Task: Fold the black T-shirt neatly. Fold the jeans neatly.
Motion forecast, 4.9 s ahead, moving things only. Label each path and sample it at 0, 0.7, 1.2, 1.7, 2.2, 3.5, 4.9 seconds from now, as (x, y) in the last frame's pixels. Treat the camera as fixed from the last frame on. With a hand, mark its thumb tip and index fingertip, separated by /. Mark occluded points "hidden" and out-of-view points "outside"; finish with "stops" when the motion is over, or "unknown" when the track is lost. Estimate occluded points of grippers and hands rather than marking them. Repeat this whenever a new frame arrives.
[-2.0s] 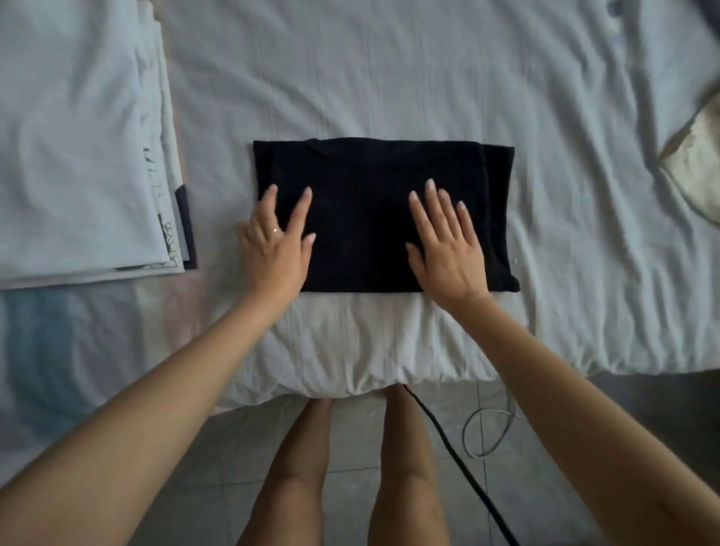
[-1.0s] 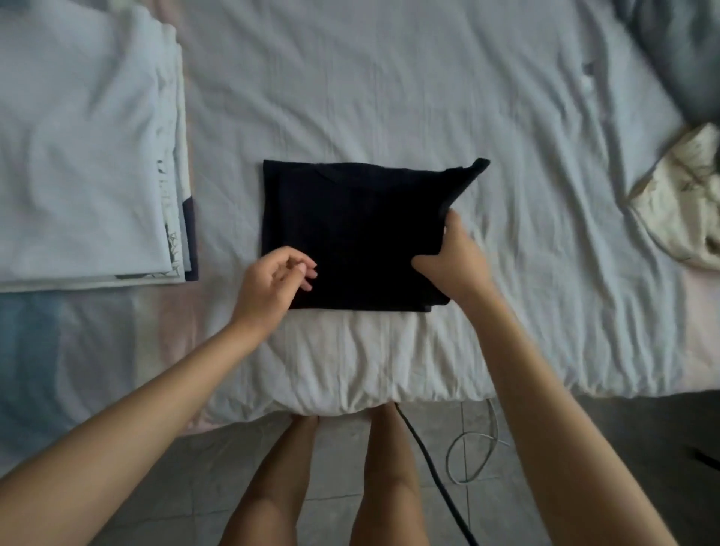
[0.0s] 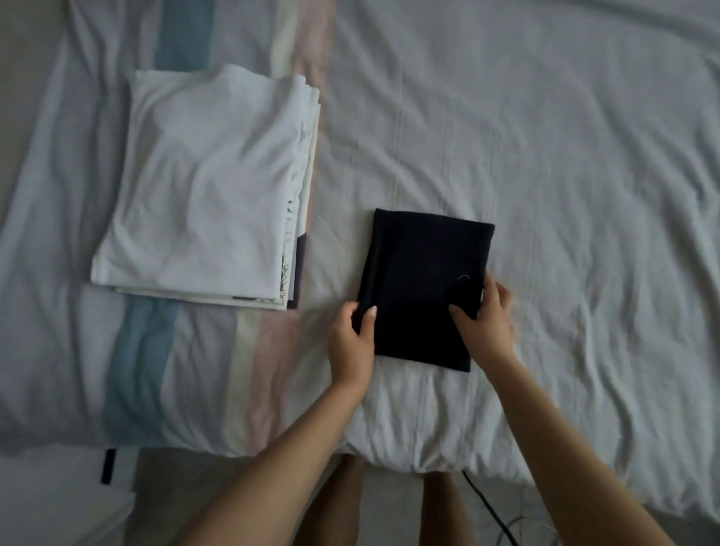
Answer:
black T-shirt: (423, 288) (423, 285) (326, 202) (243, 200) (240, 215) (246, 210) hidden
left hand: (372, 305)/(362, 302) (384, 328)/(373, 318) (217, 201)/(229, 180) (171, 234)/(170, 240) (166, 260)/(152, 253) (256, 271)/(158, 228) (687, 416)/(655, 286)
right hand: (452, 305)/(483, 266) (452, 318)/(476, 276) (361, 239)/(357, 193) (257, 237)/(268, 231) (263, 245)/(263, 235) (217, 161)/(221, 121) outside

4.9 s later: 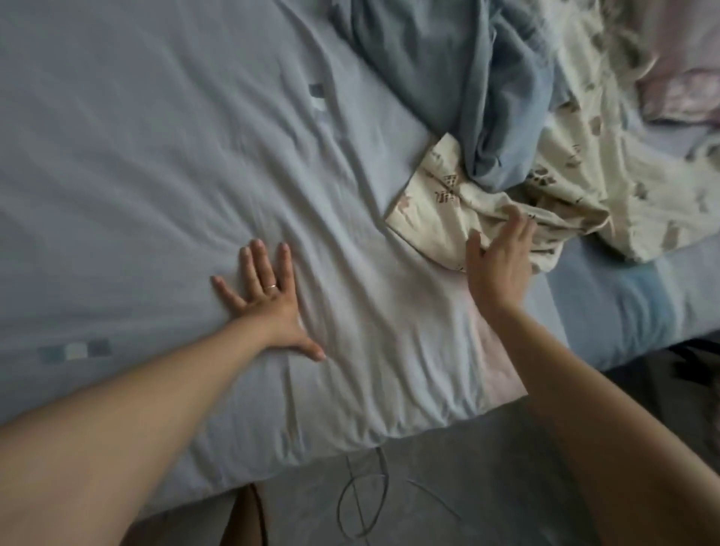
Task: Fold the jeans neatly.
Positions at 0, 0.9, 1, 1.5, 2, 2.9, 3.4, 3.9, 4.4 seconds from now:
light blue jeans: (461, 79) (357, 223) (314, 278) (122, 351) hidden hidden hidden hidden hidden
left hand: (331, 360)/(272, 244) (196, 300)/(225, 308) (178, 351)/(194, 333) outside/(70, 429) unknown
right hand: (476, 230)/(510, 206) (260, 409)/(271, 400) (200, 474)/(218, 461) (228, 444)/(251, 394) unknown

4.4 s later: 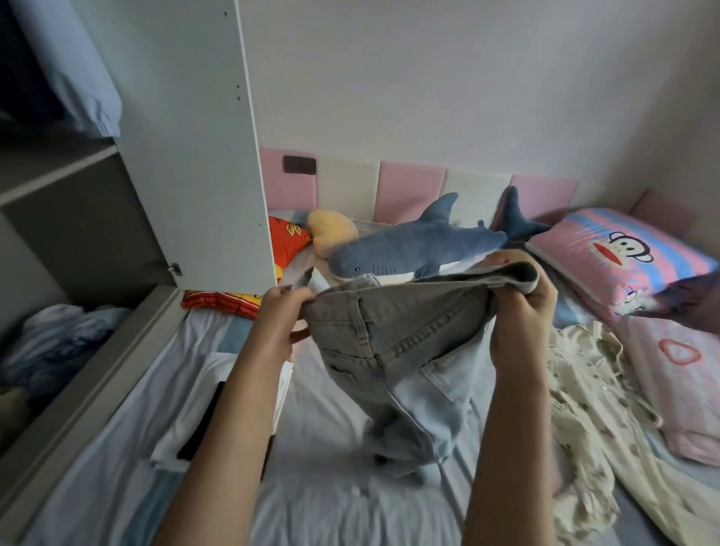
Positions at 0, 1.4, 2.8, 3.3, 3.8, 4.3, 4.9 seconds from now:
light blue jeans: (407, 355) (479, 457) (454, 250) (407, 443) (412, 446) (441, 441) (437, 378)
left hand: (314, 295)/(313, 292) (357, 429)/(372, 429) (370, 226)/(397, 229) (311, 496)/(316, 493) (369, 448)/(369, 457) (429, 383)/(425, 384) (430, 286)/(428, 285)
right hand: (488, 291)/(484, 269) (609, 409)/(605, 398) (574, 270)/(560, 251) outside (463, 473)/(436, 468) (434, 382)/(435, 370) (514, 321)/(474, 285)

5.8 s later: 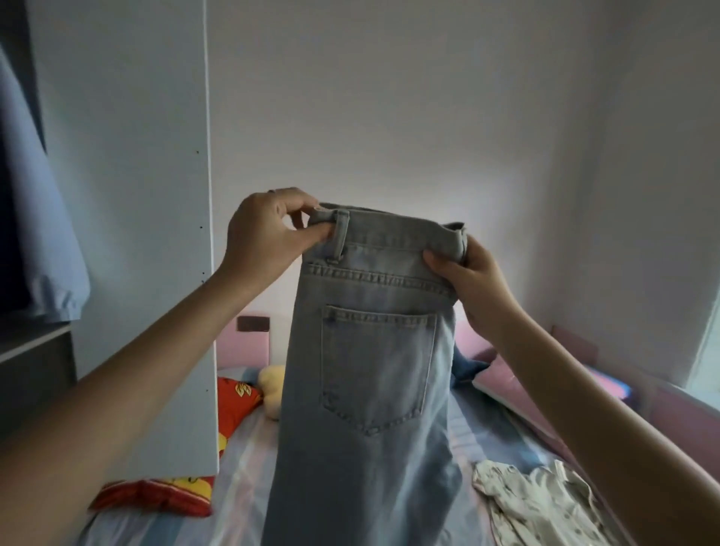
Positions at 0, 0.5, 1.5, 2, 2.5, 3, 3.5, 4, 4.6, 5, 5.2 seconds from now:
light blue jeans: (369, 377) (388, 402) (405, 307) outside outside outside outside outside outside outside outside
left hand: (337, 222)/(329, 215) (343, 295)/(345, 279) (371, 256)/(374, 248) outside outside outside outside outside outside outside outside
right hand: (422, 255)/(427, 241) (416, 279)/(421, 265) (438, 257)/(449, 254) outside outside outside outside outside outside outside outside

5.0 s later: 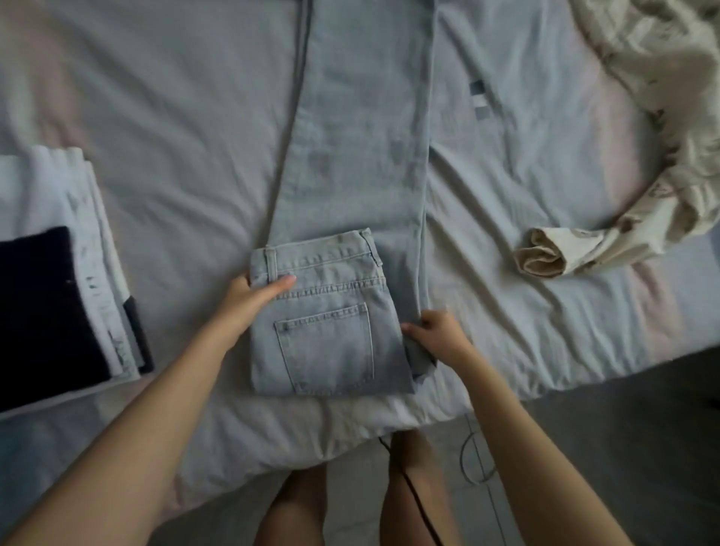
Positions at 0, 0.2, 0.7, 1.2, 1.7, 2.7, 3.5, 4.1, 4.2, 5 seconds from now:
light blue jeans: (347, 225) (349, 240) (347, 259) (339, 265) (335, 295) (355, 257) (351, 254) (377, 489) (390, 459) (393, 308)
left hand: (294, 281)/(286, 279) (293, 317)/(274, 302) (285, 348)/(263, 328) (276, 338)/(272, 325) (294, 365)/(285, 338) (290, 333)/(275, 334) (289, 338)/(298, 311) outside/(289, 530) (312, 466)/(295, 455) (321, 295)/(325, 273)
right hand: (402, 325)/(419, 339) (415, 329)/(427, 351) (423, 358)/(434, 373) (354, 331)/(377, 317) (387, 380)/(391, 338) (413, 342)/(419, 338) (411, 364)/(389, 323) outside/(492, 543) (498, 487)/(495, 461) (448, 279)/(442, 268)

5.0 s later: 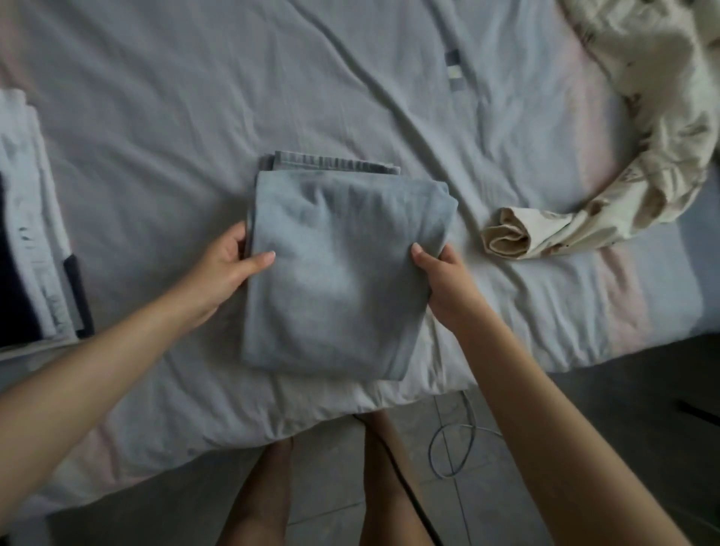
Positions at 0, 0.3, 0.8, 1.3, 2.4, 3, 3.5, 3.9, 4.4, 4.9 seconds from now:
light blue jeans: (343, 270) (343, 265) (338, 255) (341, 260) (334, 259) (341, 257) (229, 320) outside outside outside
left hand: (272, 256)/(276, 231) (288, 254)/(289, 237) (279, 237)/(279, 231) (275, 235)/(254, 219) (294, 223)/(269, 181) (288, 311)/(242, 295) (123, 316)/(127, 292) outside outside outside
right hand: (409, 249)/(403, 237) (403, 247)/(409, 232) (415, 223)/(423, 207) (419, 233)/(425, 221) (344, 265)/(375, 215) (379, 289)/(400, 283) (269, 277)/(254, 287) outside outside outside

